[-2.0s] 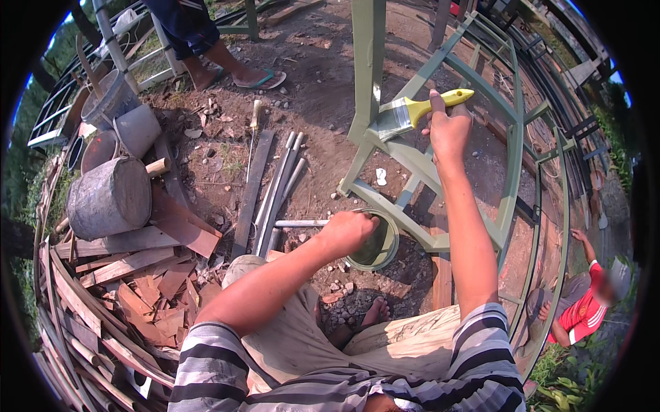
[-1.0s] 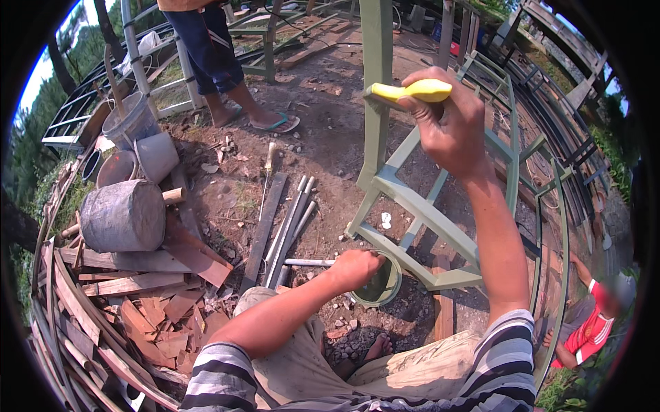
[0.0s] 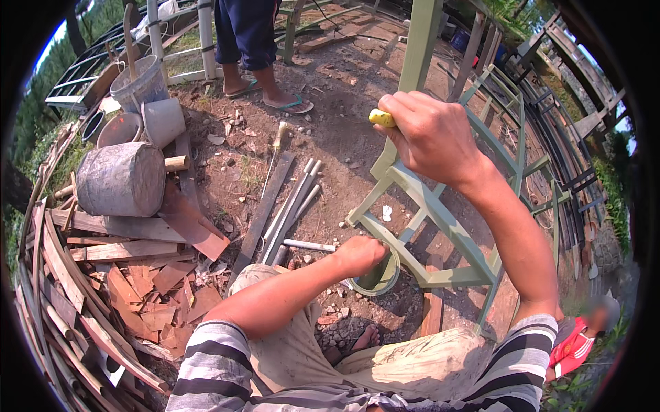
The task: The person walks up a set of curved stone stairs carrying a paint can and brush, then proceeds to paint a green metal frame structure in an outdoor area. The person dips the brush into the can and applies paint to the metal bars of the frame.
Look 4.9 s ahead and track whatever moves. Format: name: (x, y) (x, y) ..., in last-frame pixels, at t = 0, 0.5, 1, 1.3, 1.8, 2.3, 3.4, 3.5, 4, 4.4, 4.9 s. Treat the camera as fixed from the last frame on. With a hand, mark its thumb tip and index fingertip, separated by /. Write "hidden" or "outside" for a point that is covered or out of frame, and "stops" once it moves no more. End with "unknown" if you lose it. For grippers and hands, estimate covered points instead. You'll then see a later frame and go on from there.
yellow-handled paintbrush: (383, 117) (340, 170) (401, 231) (430, 263) (399, 266) (412, 265) (407, 273) (410, 272) (409, 271) (421, 267) (417, 269)
flat paint stirring stick: hidden hidden hidden (382, 256) (372, 240) (371, 238) (382, 236) (383, 235) (389, 232) (338, 225) (165, 282)
left hand: (373, 259)/(376, 253) (377, 260)/(382, 254) (374, 261)/(373, 251) (368, 256)/(368, 249) (340, 220)/(333, 223) (329, 220)/(327, 218) (330, 211)/(335, 202) (329, 210)/(334, 201) (332, 204)/(341, 194) (311, 198)/(317, 190) (160, 308)/(162, 309)
right hand: (390, 126)/(390, 109) (356, 174)/(354, 168) (557, 150)/(555, 140) (438, 261)/(440, 261) (415, 263)/(409, 265) (423, 259)/(420, 264) (422, 262)/(419, 270) (423, 261)/(421, 269) (426, 260)/(422, 268) (443, 258)/(437, 269) (438, 259)/(433, 268)

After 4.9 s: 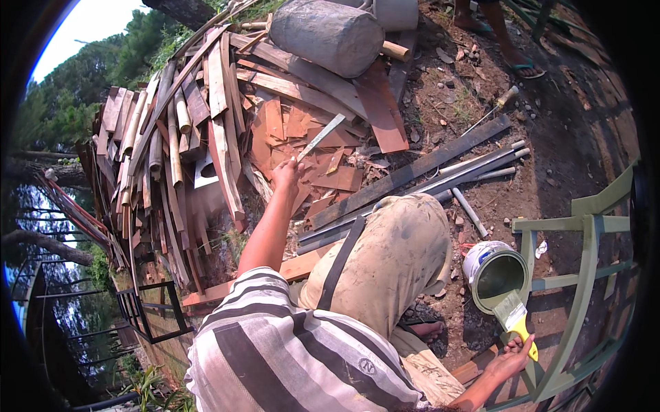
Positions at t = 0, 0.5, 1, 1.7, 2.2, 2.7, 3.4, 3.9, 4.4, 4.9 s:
yellow-handled paintbrush: (517, 323) (515, 325) (511, 325) (499, 282) (502, 280) (495, 274) (511, 308) (566, 321) hidden hidden
flat paint stirring stick: (320, 138) (318, 155) (272, 180) (285, 185) (285, 185) hidden hidden hidden hidden hidden
left hand: (296, 156)/(297, 158) (304, 178)/(306, 178) (271, 202)/(272, 202) (502, 186)/(514, 159) (486, 214)/(491, 200) (413, 261)/(409, 247) (311, 373)/(321, 358) (347, 393)/(356, 333) (428, 370)/(427, 319) (425, 323)/(416, 279)
right hand: (536, 335)/(524, 337) (532, 338)/(525, 336) (529, 334)/(520, 333) (503, 289)/(506, 289) (492, 290)/(498, 285) (493, 282)/(495, 277) (520, 332)/(511, 325) (577, 334)/(572, 322) unknown

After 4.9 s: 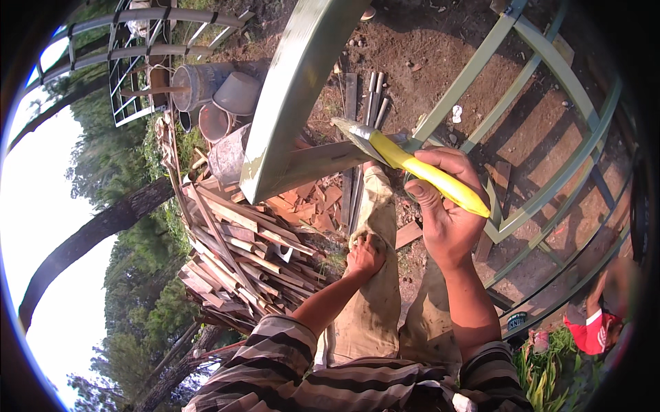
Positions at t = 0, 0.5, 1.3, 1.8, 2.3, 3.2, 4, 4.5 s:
yellow-handled paintbrush: (404, 162) (374, 173) (395, 128) (354, 121) (265, 267) outside (518, 169) (371, 130)
right hand: (401, 184)/(418, 165) (376, 181)/(385, 155) (425, 106)/(413, 113) (392, 79)/(382, 85) (271, 264)/(282, 233) outside (556, 174)/(538, 159) (396, 99)/(384, 114)

